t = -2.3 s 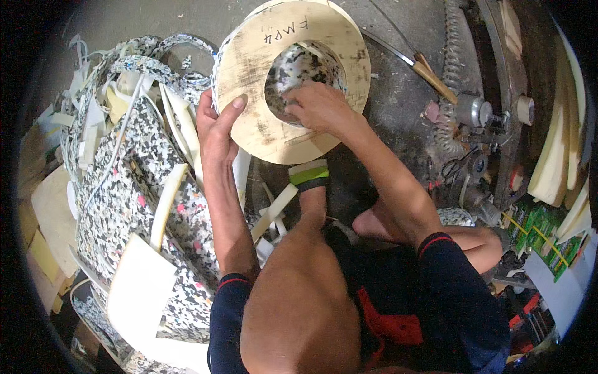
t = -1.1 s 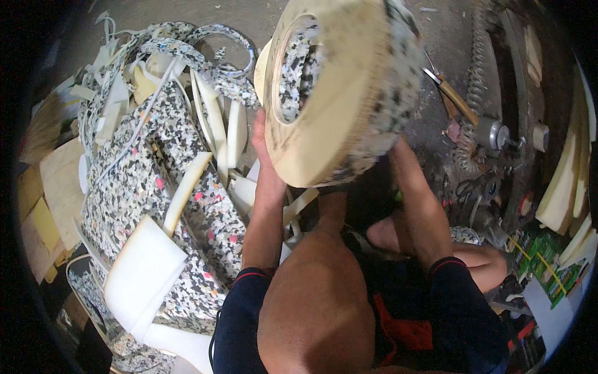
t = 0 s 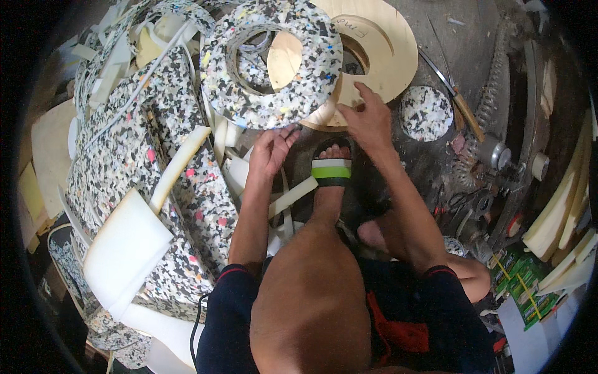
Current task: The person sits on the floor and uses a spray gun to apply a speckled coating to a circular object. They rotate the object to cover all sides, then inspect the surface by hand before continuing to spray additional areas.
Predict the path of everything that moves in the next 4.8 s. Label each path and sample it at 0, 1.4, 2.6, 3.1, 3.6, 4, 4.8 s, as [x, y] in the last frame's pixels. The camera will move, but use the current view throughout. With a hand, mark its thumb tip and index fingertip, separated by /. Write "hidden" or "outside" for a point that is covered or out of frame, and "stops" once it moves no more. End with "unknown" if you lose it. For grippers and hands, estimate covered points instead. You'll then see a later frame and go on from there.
speckled foam ring on plywood backing: [270, 62] [268, 43] [468, 96] [509, 112] [523, 223] [518, 223] [515, 180]
small speckled foam disc: [426, 113] [421, 111] [457, 246] stops
left hand: [276, 128]/[278, 113] [213, 87]/[234, 64] [221, 94]/[315, 21] [234, 60]/[339, 11] [215, 107]/[379, 34] [208, 108]/[429, 59] [446, 12]/[515, 33]
right hand: [341, 107]/[358, 83] [419, 119]/[441, 124] [514, 186]/[503, 137] [499, 224]/[534, 183] [515, 286]/[531, 283] [509, 271]/[516, 262] [452, 276]/[518, 242]

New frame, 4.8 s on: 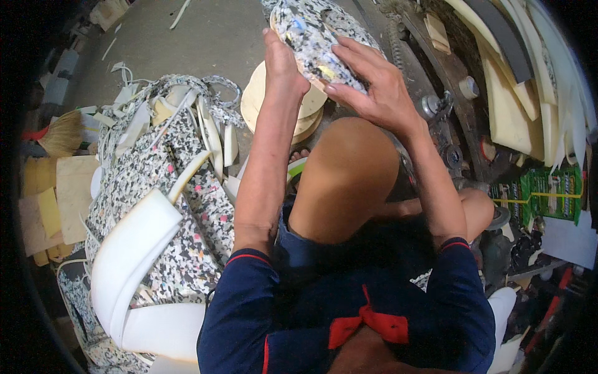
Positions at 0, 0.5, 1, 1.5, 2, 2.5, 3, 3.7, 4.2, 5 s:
speckled foam ring on plywood backing: [322, 45] [320, 56] [315, 48] [312, 49] [310, 57] [305, 58] [322, 66] [281, 89] [271, 64] [258, 57]
metal spray gun with cup: [434, 105] [434, 105] [434, 105] [434, 105] [434, 105] [434, 105] [434, 105] [439, 120] [414, 117] [279, 66]
left hand: [266, 29]/[301, 15] [272, 33]/[308, 18] [273, 35]/[300, 27] [274, 38]/[298, 33] [269, 46]/[296, 36] [269, 54]/[290, 40] [257, 78]/[277, 67] [224, 104]/[245, 99] [210, 89]/[239, 74] [199, 86]/[225, 69]
right hand: [331, 91]/[338, 52] [334, 78]/[337, 54] [330, 71]/[340, 47] [333, 73]/[340, 49] [339, 70]/[343, 52] [329, 77]/[335, 60] [296, 106]/[300, 95] [443, 130]/[452, 134] [433, 117]/[434, 119] [286, 57]/[288, 64]

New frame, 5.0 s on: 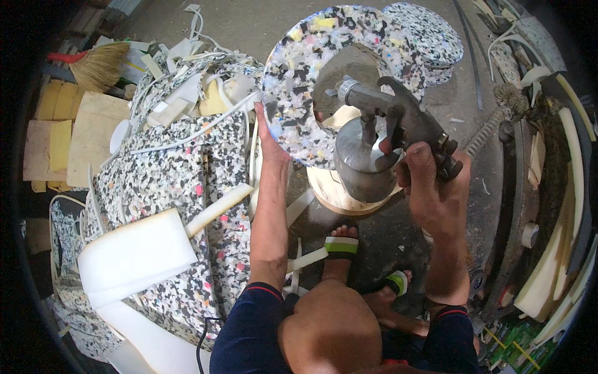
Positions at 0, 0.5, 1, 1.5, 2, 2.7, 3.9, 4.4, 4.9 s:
speckled foam ring on plywood backing: [342, 86] [336, 82] [334, 83] [328, 82] [321, 83] [318, 81] [336, 86] [342, 87] [335, 87]
metal spray gun with cup: [376, 136] [358, 118] [385, 98] [416, 103] [432, 123] [426, 141] [391, 148] [359, 176] [365, 182]
left hand: [249, 102]/[291, 86] [247, 106]/[286, 86] [254, 113]/[287, 95] [253, 119]/[284, 98] [248, 125]/[278, 102] [243, 126]/[275, 102] [251, 120]/[279, 96] [260, 116]/[285, 98] [256, 120]/[281, 98]
right hand: [401, 145]/[392, 144] [406, 122]/[385, 124] [442, 88]/[404, 100] [484, 91]/[438, 98] [490, 115]/[450, 118] [473, 133]/[443, 141] [423, 155]/[416, 159] [399, 183]/[396, 173] [415, 183]/[404, 175]

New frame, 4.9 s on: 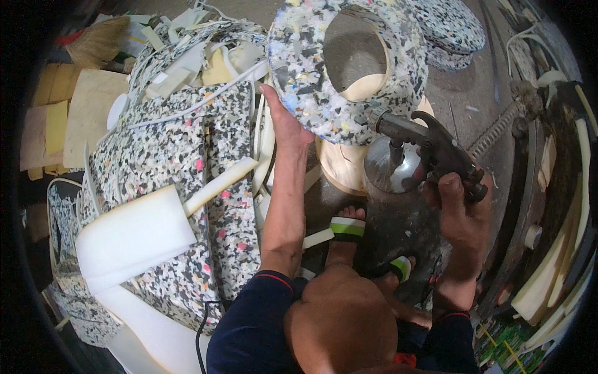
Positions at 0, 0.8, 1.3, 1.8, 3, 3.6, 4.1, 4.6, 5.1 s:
speckled foam ring on plywood backing: [349, 56] [334, 127] [337, 138] [339, 142] [341, 110] [331, 88] [325, 85] [318, 86] [302, 80]
metal spray gun with cup: [402, 159] [430, 194] [430, 193] [431, 182] [437, 166] [418, 114] [393, 120] [414, 115] [422, 134]
left hand: [259, 85]/[288, 63] [256, 110]/[293, 105] [262, 89]/[296, 98] [280, 96]/[299, 100] [246, 108]/[273, 101] [235, 113]/[255, 97] [235, 117]/[252, 100] [234, 123]/[257, 103] [221, 118]/[246, 100]
right hand: [446, 166]/[427, 157] [456, 204]/[442, 192] [458, 205]/[446, 195] [453, 192]/[442, 187] [468, 178]/[446, 171] [478, 112]/[434, 124] [457, 104]/[411, 114] [490, 95]/[445, 103] [484, 118]/[451, 130]

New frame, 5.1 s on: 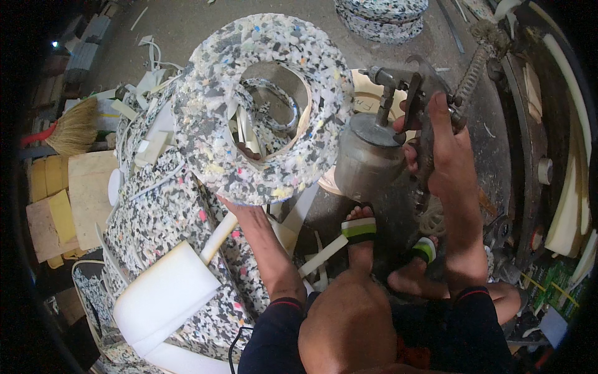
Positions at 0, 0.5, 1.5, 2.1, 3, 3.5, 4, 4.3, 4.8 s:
speckled foam ring on plywood backing: [263, 109] [272, 103] [283, 97] [287, 123] [298, 158] [301, 166] [298, 128] [299, 107] [294, 109]
metal spray gun with cup: [379, 129] [364, 134] [358, 177] [399, 157] [405, 172] [405, 168] [392, 152] [350, 145] [337, 144]
left hand: [204, 170]/[221, 146] [210, 168]/[225, 143] [212, 156]/[223, 133] [236, 169]/[250, 149] [218, 150]/[248, 140] [229, 143]/[249, 142] [216, 169]/[230, 150] [222, 158]/[234, 135] [220, 161]/[232, 138]
right hand: [436, 89]/[409, 112] [414, 99]/[385, 116] [400, 176]/[389, 168] [432, 142]/[418, 161] [430, 164]/[419, 173] [426, 161]/[415, 167] [428, 140]/[404, 150] [393, 148]/[373, 149] [384, 125]/[361, 146]

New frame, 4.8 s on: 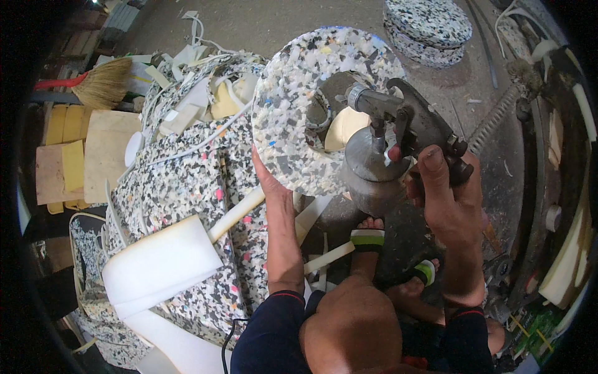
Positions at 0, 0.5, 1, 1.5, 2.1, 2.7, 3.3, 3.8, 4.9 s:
speckled foam ring on plywood backing: [332, 110] [322, 110] [313, 107] [307, 104] [307, 102] [328, 103] [337, 104] [326, 108] [326, 103]
metal spray gun with cup: [383, 148] [388, 136] [410, 134] [422, 149] [414, 163] [418, 154] [420, 170] [463, 201] [449, 231]
left hand: [250, 144]/[265, 126] [247, 156]/[260, 135] [244, 155]/[263, 134] [241, 154]/[260, 124] [239, 156]/[252, 133] [252, 150]/[264, 128] [257, 143]/[272, 121] [257, 141]/[274, 122] [257, 138]/[278, 116]
right hand: [429, 139]/[400, 154] [440, 113]/[407, 128] [475, 109]/[436, 122] [487, 132]/[448, 139] [464, 151]/[434, 157] [458, 154]/[434, 148] [468, 178]/[447, 169] [488, 213]/[473, 204] [470, 240]/[463, 226]

